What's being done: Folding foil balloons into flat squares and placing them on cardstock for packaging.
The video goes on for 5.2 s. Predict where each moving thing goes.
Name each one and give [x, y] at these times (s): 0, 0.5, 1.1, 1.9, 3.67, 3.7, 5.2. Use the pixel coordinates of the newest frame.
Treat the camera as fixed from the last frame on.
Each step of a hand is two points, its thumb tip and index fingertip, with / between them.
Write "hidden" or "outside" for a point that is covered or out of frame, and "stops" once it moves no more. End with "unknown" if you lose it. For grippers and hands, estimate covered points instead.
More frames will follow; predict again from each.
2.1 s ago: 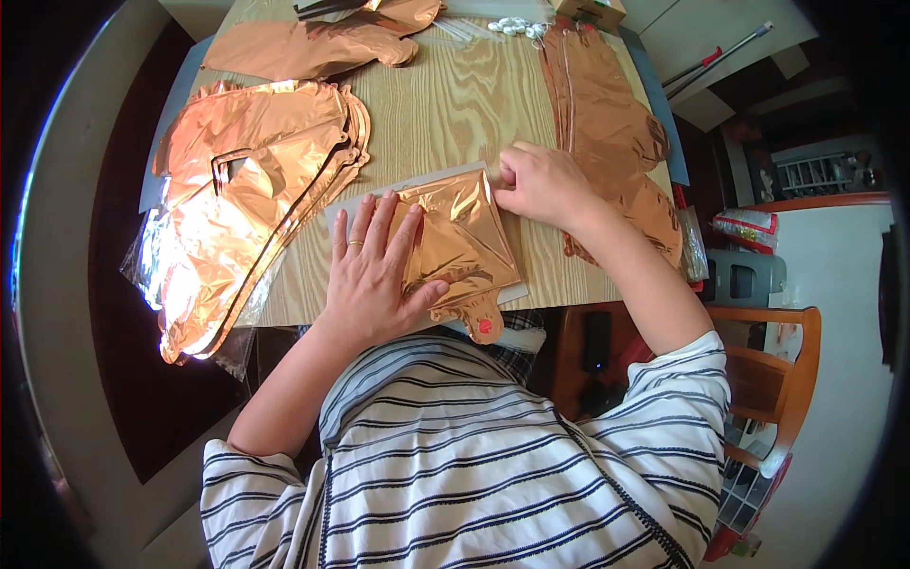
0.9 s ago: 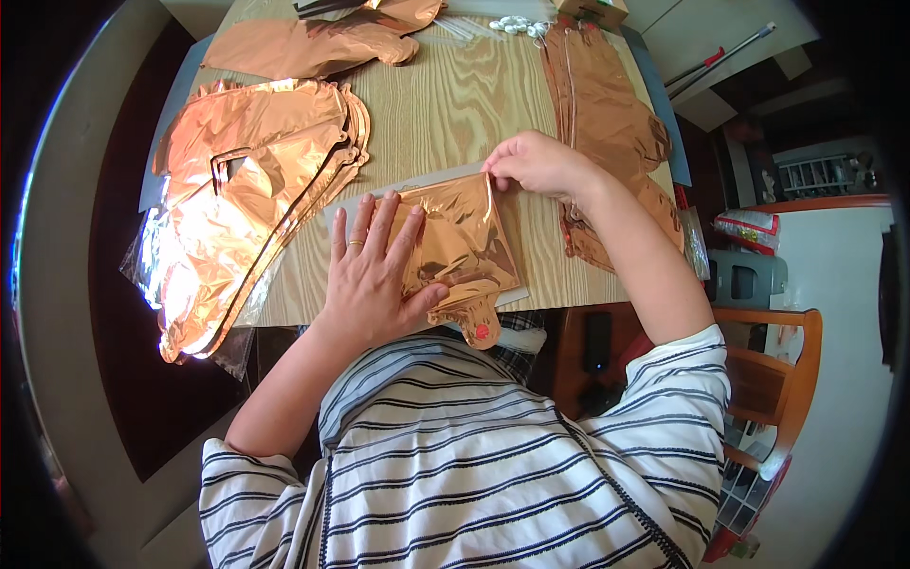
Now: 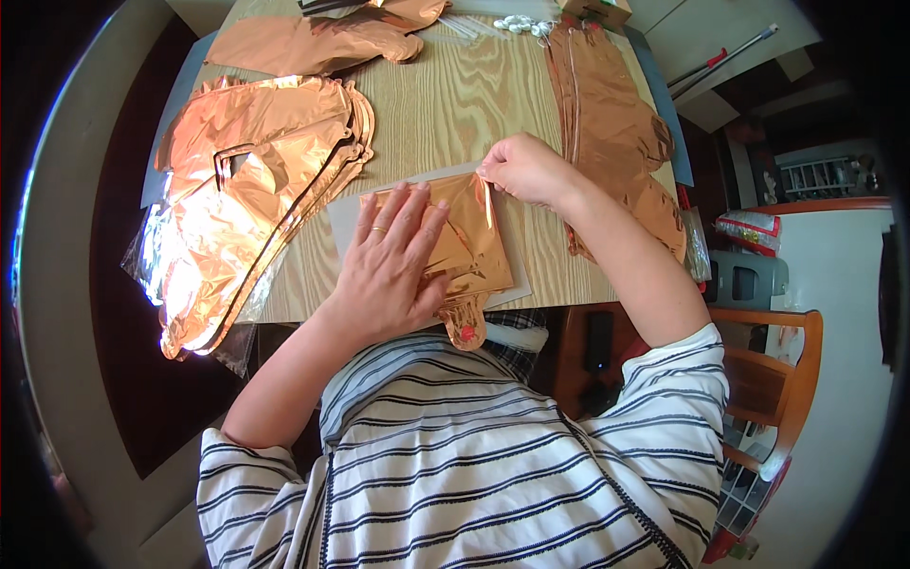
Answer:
left hand: [443, 277]/[444, 201] [466, 269]/[460, 197] [459, 264]/[456, 192] [361, 213]/[366, 182] [361, 216]/[356, 214] [360, 216]/[354, 213] [358, 222]/[361, 220]
right hand: [477, 170]/[485, 181] [477, 165]/[490, 169] [447, 242]/[458, 176] [453, 245]/[465, 172] unknown

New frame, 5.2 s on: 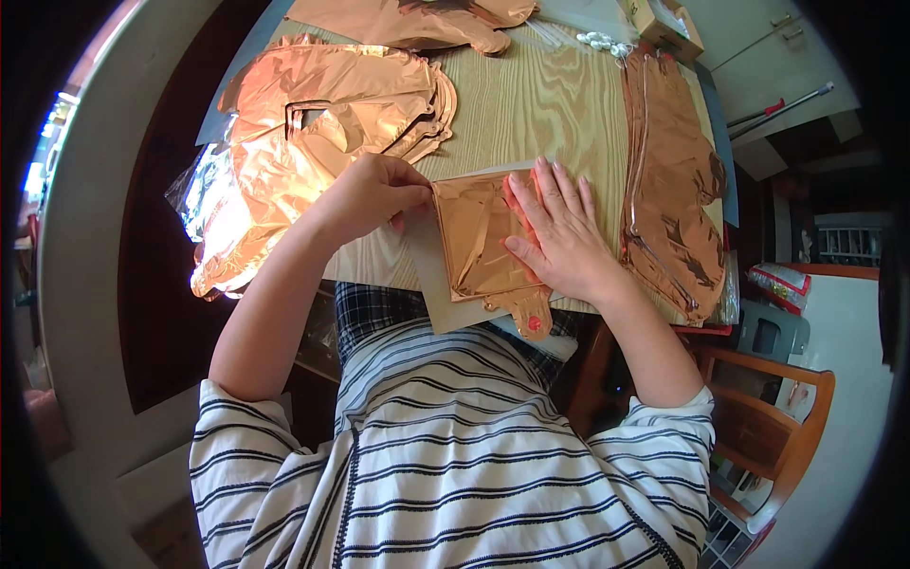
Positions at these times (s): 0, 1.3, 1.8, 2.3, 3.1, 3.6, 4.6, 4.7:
left hand: [426, 196]/[427, 196] [446, 217]/[430, 185] [487, 275]/[461, 194] unknown

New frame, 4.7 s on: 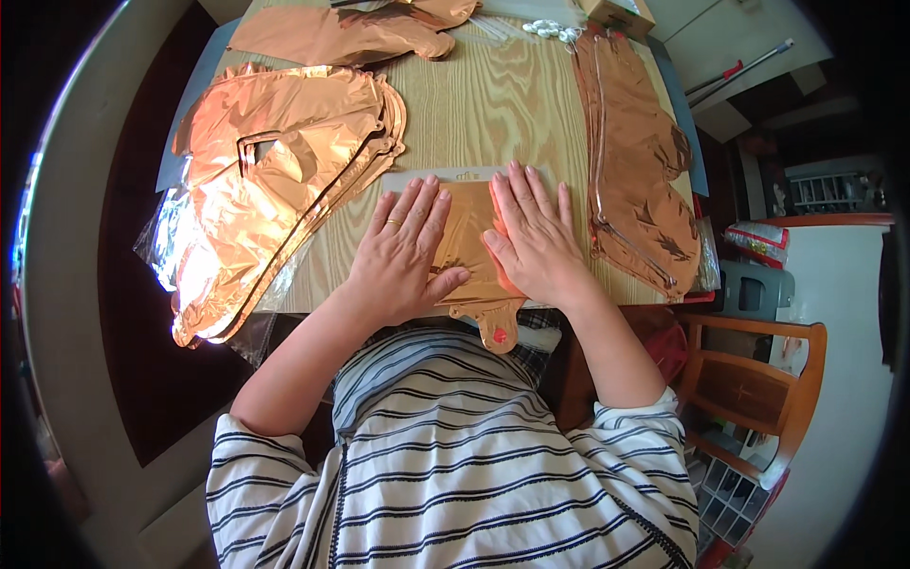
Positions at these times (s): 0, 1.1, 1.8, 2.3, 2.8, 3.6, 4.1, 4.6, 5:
folded copper foil balloon: [468, 243] [471, 246] [474, 241] [481, 244] [479, 242] [480, 237] [483, 237] [482, 220] [485, 228]
small white ribbon bundle: hidden hidden hidden hidden [567, 40] [522, 334] hidden hidden hidden
left hand: [463, 270]/[445, 192] [432, 302]/[449, 258] [438, 284]/[456, 235] [445, 270]/[454, 241] [440, 272]/[455, 239] [434, 254]/[452, 224] [429, 230]/[453, 217] [425, 224]/[453, 210] [436, 252]/[475, 231]

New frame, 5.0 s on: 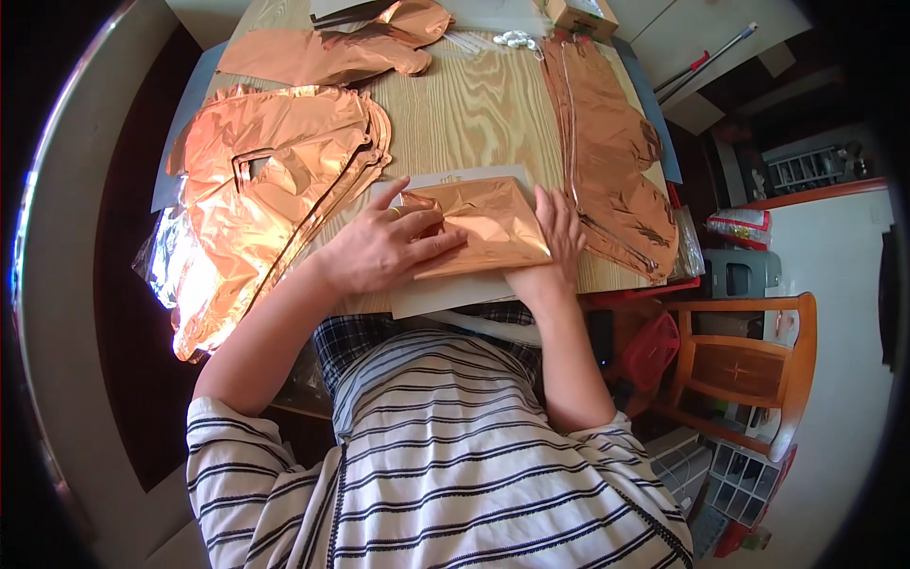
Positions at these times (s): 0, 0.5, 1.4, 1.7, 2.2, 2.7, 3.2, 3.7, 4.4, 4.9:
folded copper foil balloon: [469, 228] [462, 238] [461, 238] [466, 237] [460, 238] [453, 238] [463, 257] [473, 284] [572, 234] [568, 219]
grey cardstock sheet: [461, 242] [461, 242] [456, 239] [460, 240] [457, 241] [452, 239] [457, 257] [469, 284] [563, 230] [559, 215]
left hand: [425, 253]/[460, 230] [443, 315]/[457, 235] [464, 274]/[437, 193] [464, 271]/[436, 192] [411, 227]/[386, 164] [471, 268]/[433, 197] [471, 288]/[439, 216] [475, 316]/[447, 245] [473, 2]/outside [473, 10]/[470, 8]
right hand: [501, 235]/[542, 187] [478, 231]/[491, 178] [498, 220]/[507, 169] [541, 215]/[543, 176] [466, 234]/[479, 175] [465, 234]/[474, 176] [520, 254]/[530, 215] [492, 320]/[479, 319] [600, 258]/[597, 243] [596, 249]/[588, 226]

